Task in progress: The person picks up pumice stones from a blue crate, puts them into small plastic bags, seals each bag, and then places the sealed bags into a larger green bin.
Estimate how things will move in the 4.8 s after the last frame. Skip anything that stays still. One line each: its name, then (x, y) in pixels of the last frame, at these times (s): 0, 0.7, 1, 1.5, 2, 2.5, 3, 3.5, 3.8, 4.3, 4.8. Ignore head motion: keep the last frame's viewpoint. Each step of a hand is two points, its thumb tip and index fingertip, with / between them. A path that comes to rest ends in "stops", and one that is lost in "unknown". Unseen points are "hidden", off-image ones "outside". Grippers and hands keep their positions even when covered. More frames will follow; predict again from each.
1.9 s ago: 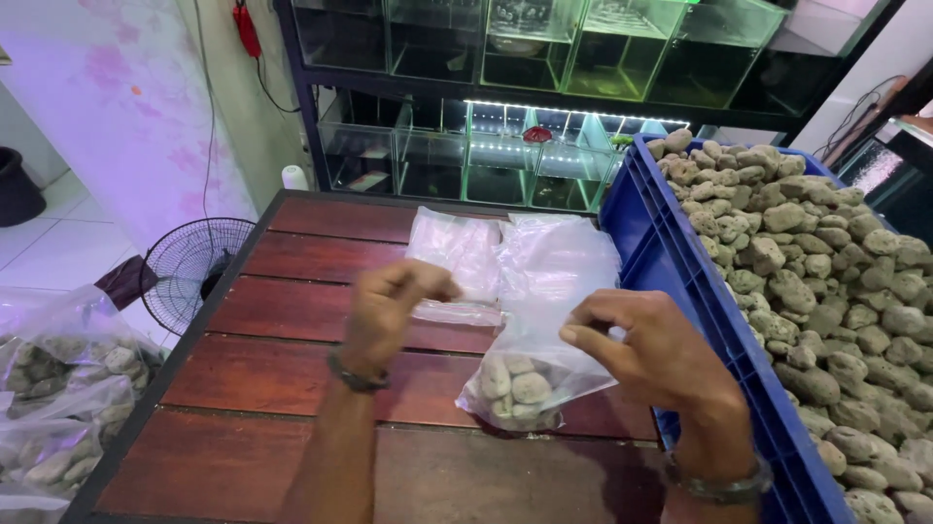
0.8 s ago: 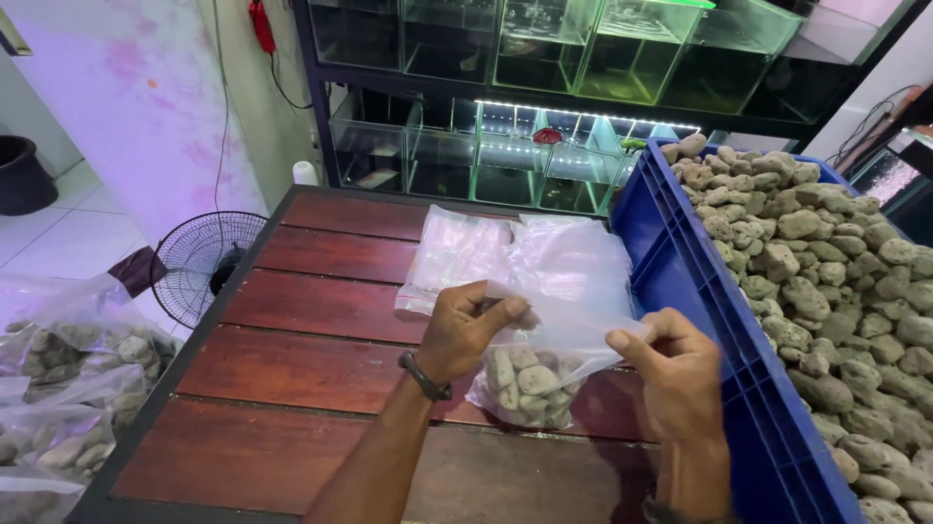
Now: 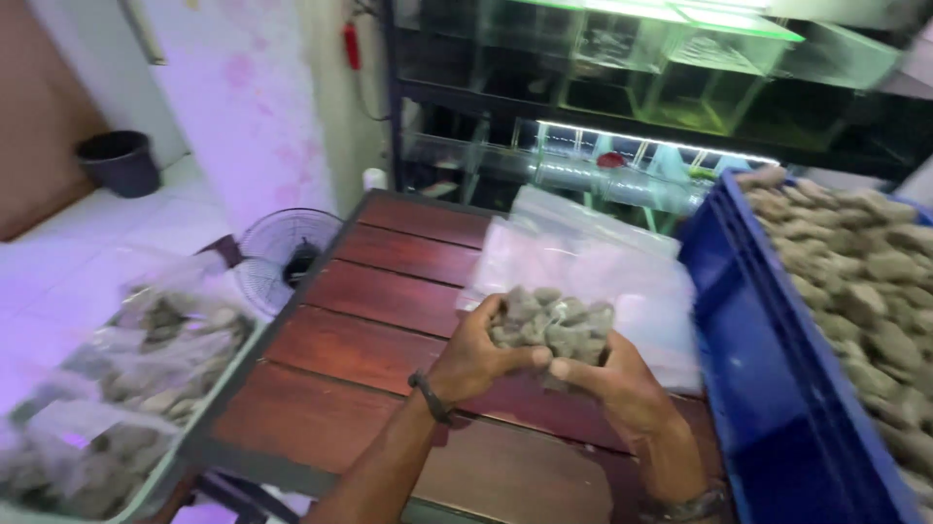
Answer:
clear zip bag of pumice stones: (566, 298) (247, 273) (198, 257) (161, 263) (148, 310) (131, 304) hidden hidden hidden hidden hidden
clear zip bag with red seal: (641, 309) (641, 309) (641, 309) (641, 309) (641, 309) (641, 309) (641, 309) (641, 309) (658, 303) (681, 306) (658, 408)
left hand: (546, 353)/(534, 305) (219, 331)/(209, 285) (148, 290)/(139, 279) (154, 372)/(146, 369) (151, 347)/(98, 348) (140, 342)/(109, 349) (519, 327)/(568, 326) (629, 385)/(638, 328) (619, 345)/(628, 335) (636, 323)/(614, 351) (634, 408)/(634, 380)
right hand: (550, 367)/(543, 323) (221, 287)/(233, 290) (174, 251)/(185, 252) (154, 252)/(177, 262) (154, 323)/(182, 321) (309, 252)/(315, 255) (517, 338)/(538, 289) (688, 463)/(699, 444) (680, 492)/(683, 470) (684, 487)/(691, 467) (697, 461)/(681, 457)

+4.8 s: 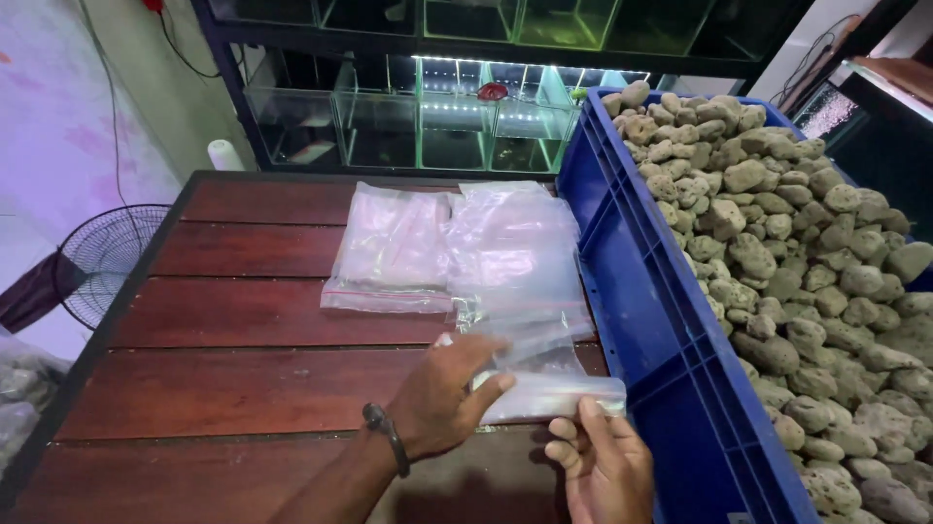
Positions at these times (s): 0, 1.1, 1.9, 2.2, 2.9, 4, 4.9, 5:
clear zip bag with red seal: (536, 371) (532, 384) (524, 339) (503, 342) (494, 337) (509, 358) (579, 346) (577, 346)
left hand: (511, 379)/(510, 346) (535, 412)/(495, 414) (508, 373)/(488, 394) (506, 376)/(494, 391) (502, 374)/(488, 387) (475, 351)/(457, 366) (554, 351)/(581, 348) (551, 354)/(572, 354)
right hand: (588, 404)/(575, 401) (519, 368)/(550, 404) (511, 361)/(508, 354) (520, 364)/(509, 360) (517, 364)/(507, 368) (572, 351)/(576, 351) (605, 389)/(607, 306) (602, 385)/(611, 308)

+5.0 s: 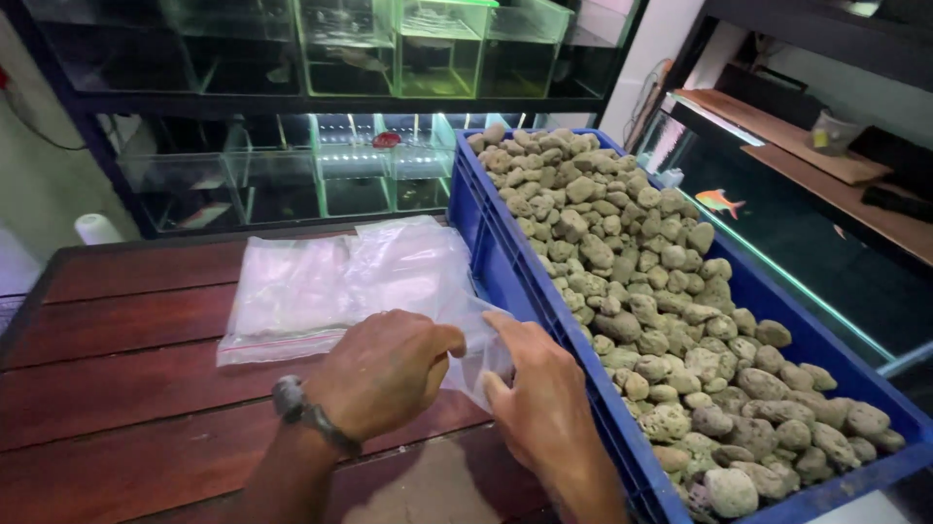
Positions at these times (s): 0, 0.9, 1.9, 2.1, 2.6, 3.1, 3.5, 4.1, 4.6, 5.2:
clear zip bag with red seal: (469, 352) (488, 399) (513, 417) (519, 418) (524, 416) (520, 407) (521, 405) (525, 406) (530, 399) (539, 410)
handful of pumice stones: hidden hidden hidden hidden hidden hidden (691, 373) (698, 381) (632, 327) (589, 349)
left hand: (437, 359)/(458, 356) (451, 407)/(457, 398) (486, 416)/(490, 407) (488, 418)/(496, 404) (503, 415)/(498, 404) (506, 411)/(492, 398) (514, 401)/(492, 387) (521, 401)/(498, 384) (532, 392)/(508, 376) (505, 375)/(521, 371)
right hand: (489, 379)/(485, 311) (718, 363)/(736, 334) (706, 394)/(731, 361) (696, 382)/(723, 378) (626, 396)/(620, 323) (624, 384)/(615, 315) (662, 388)/(648, 360) (681, 388)/(667, 380) (620, 310)/(592, 322) (526, 331)/(563, 358)

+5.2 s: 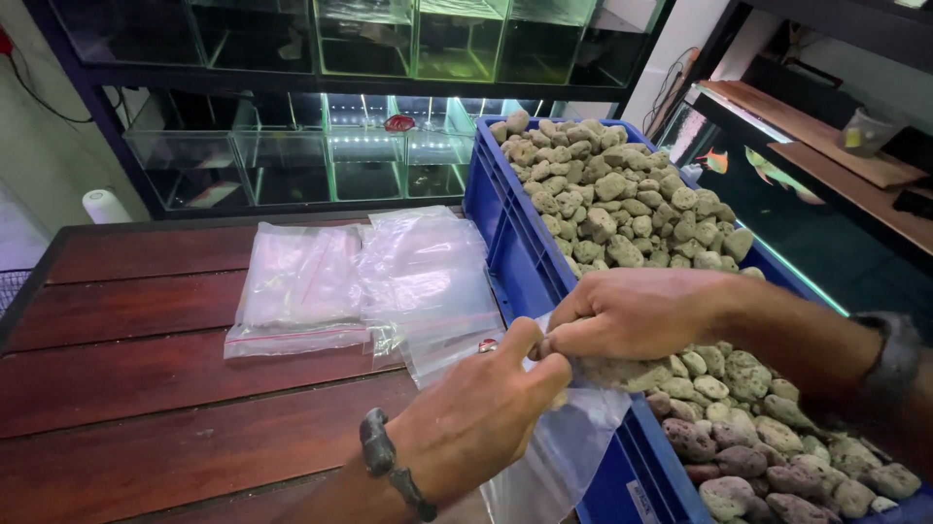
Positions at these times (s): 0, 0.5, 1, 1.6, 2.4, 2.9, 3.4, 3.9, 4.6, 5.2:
clear zip bag with red seal: (561, 429) (547, 436) (513, 427) (526, 420) (524, 414) (512, 418) (517, 419) (511, 433) (524, 396) (522, 393)
handful of pumice stones: (620, 367) (591, 378) (484, 460) (492, 453) (490, 456) (481, 457) (482, 459) hidden hidden hidden
handful of pumice stones: hidden hidden hidden hidden (640, 352) (650, 331) (636, 292) (553, 380) hidden hidden
left hand: (526, 389)/(544, 386) (558, 402)/(542, 388) (525, 379)/(517, 374) (537, 380)/(512, 386) (538, 384)/(524, 379) (526, 393)/(518, 390) (530, 396)/(521, 389) (506, 405)/(510, 412) (520, 360)/(527, 359) (511, 379)/(505, 384)
right hand: (550, 344)/(590, 375) (524, 332)/(572, 366) (521, 337)/(536, 375) (607, 361)/(591, 309) (618, 374)/(614, 334) (631, 339)/(636, 312) (647, 256)/(613, 258) (527, 349)/(517, 366) (639, 403)/(605, 348) (629, 450)/(587, 389)

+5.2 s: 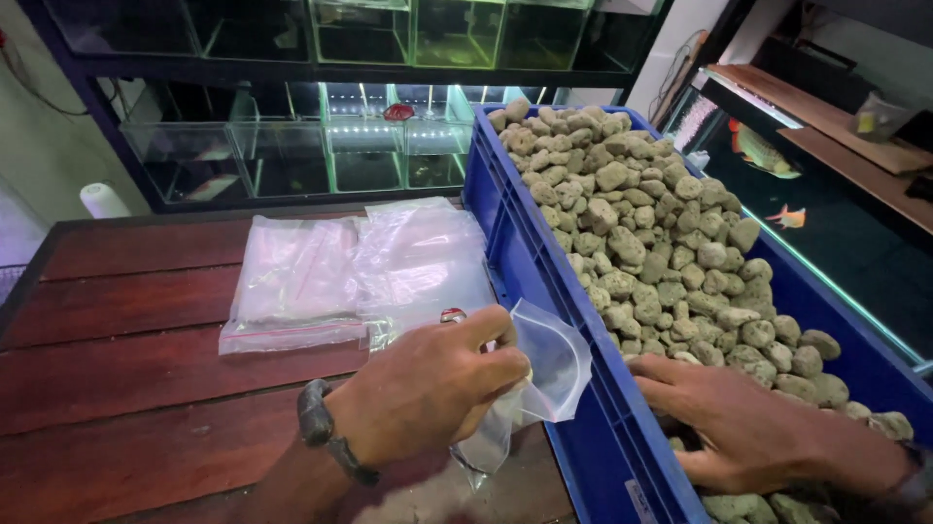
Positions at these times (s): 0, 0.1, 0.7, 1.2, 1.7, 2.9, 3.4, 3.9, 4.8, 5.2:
clear zip bag with red seal: (518, 393) (520, 394) (517, 391) (517, 393) (500, 405) (454, 334) (451, 357) (455, 357) (451, 359) (431, 380)
handful of pumice stones: (674, 425) (678, 425) (667, 394) (643, 295) hidden hidden hidden hidden hidden hidden
left hand: (507, 378)/(499, 384) (504, 380)/(502, 386) (503, 383)/(496, 392) (486, 383)/(497, 388) (486, 374)/(507, 367) (417, 310)/(394, 301) (411, 319)/(409, 320) (438, 330)/(434, 323) (438, 329)/(428, 323) (406, 333)/(389, 335)
right hand: (629, 449)/(586, 386) (626, 450)/(603, 411) (636, 431)/(620, 391) (622, 321)/(617, 293) (504, 368)/(495, 373) (544, 300)/(537, 301) (601, 273)/(590, 266) (617, 328)/(605, 311) (485, 265)/(502, 275) (309, 19)/(409, 116)

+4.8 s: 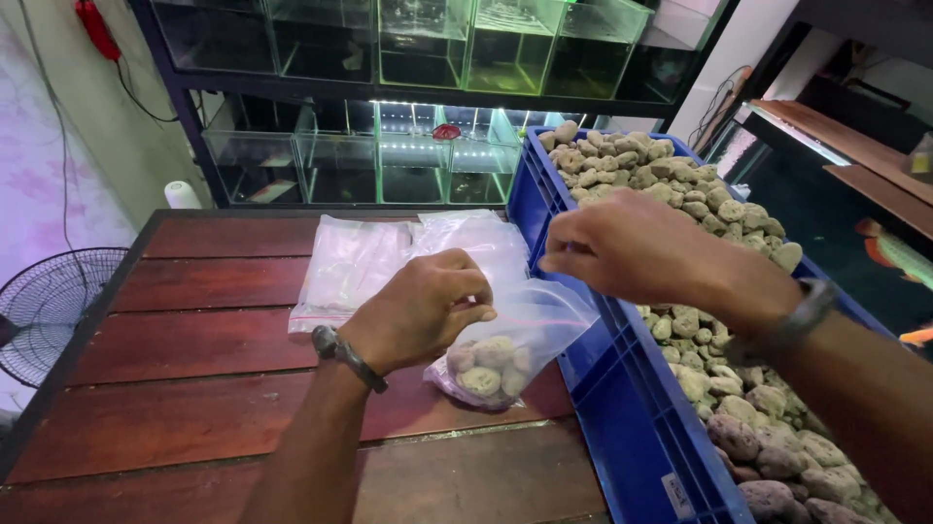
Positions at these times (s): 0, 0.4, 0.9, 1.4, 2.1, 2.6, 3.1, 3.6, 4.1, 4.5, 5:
clear zip bag with red seal: (503, 346) (485, 362) (439, 355) (423, 339) (418, 333) (420, 328) stops
left hand: (493, 318)/(484, 312) (465, 318)/(451, 318) (416, 317)/(415, 287) (390, 304)/(388, 300) (404, 311)/(395, 281) (432, 292)/(427, 275) (435, 284)/(429, 268) (410, 283)/(404, 252) (410, 284)/(404, 254) (402, 288)/(395, 252) (404, 284)/(402, 257)
right hand: (543, 260)/(557, 271) (437, 45)/(506, 123) (502, 308)/(506, 298) (482, 296)/(487, 294) (443, 296)/(446, 302) (443, 294)/(444, 297) (442, 287)/(447, 295) (442, 291)/(446, 291) (435, 285)/(442, 291) (429, 291)/(435, 288) (420, 286)/(434, 294)

